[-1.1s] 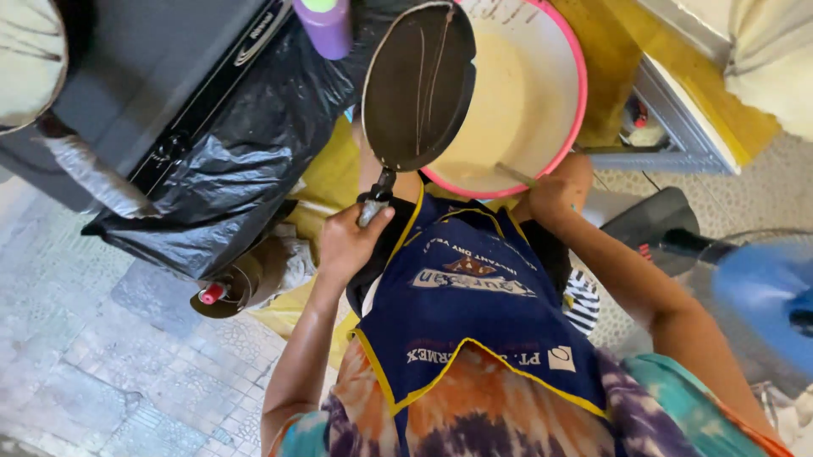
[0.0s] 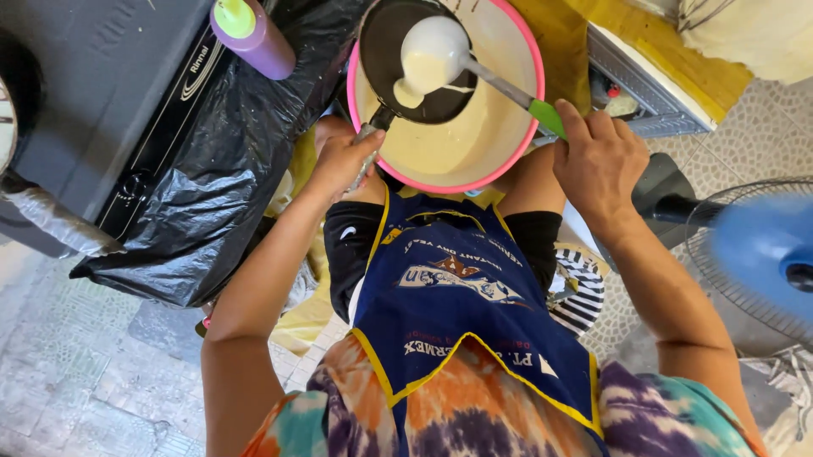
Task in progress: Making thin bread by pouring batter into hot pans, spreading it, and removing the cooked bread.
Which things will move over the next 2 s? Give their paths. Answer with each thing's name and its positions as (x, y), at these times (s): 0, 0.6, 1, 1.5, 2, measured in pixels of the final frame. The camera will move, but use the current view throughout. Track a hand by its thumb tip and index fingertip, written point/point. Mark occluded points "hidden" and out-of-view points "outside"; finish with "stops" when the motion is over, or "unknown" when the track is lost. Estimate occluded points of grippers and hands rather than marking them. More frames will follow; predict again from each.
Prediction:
black frying pan with wrapped handle: (409, 70) (398, 38) (469, 72) (488, 101) (489, 86)
ladle with green handle: (483, 74) (480, 49) (507, 57) (550, 72) (518, 104)
left hand: (380, 136)/(374, 159) (406, 148)/(410, 164) (431, 122)/(427, 152) (436, 193)/(424, 207) (439, 195)/(431, 209)
right hand: (572, 130)/(560, 100) (579, 127)/(571, 91) (575, 146)/(583, 105) (597, 168)/(611, 133) (590, 194)/(596, 159)

